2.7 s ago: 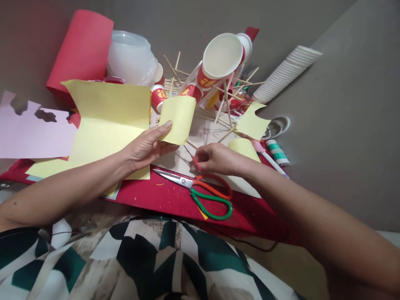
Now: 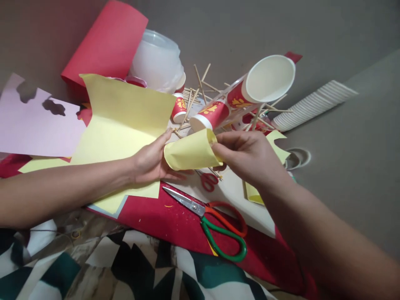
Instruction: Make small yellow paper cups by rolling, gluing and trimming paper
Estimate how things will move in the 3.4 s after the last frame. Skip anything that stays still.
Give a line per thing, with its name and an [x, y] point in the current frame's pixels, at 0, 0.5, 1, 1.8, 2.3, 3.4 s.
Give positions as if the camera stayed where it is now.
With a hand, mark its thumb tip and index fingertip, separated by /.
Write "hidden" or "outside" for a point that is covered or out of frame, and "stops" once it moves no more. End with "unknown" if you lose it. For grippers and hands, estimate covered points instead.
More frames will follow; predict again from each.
yellow paper cup: [193, 152] [186, 160] [189, 161] [185, 147] [179, 146] [187, 158]
left hand: [175, 125]/[195, 143] [172, 135]/[192, 148] [176, 137]/[192, 149] [169, 130]/[185, 137] [161, 121]/[180, 136] [197, 167]/[205, 158]
right hand: [203, 144]/[206, 154] [197, 149]/[186, 126] unknown

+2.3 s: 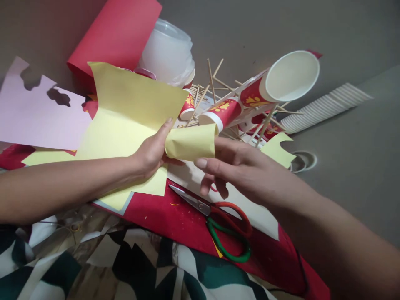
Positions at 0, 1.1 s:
yellow paper cup: [191, 142] [201, 156]
left hand: [172, 116]/[190, 133] [212, 166]/[216, 156]
right hand: [186, 170]/[178, 150] [205, 159]/[199, 154]

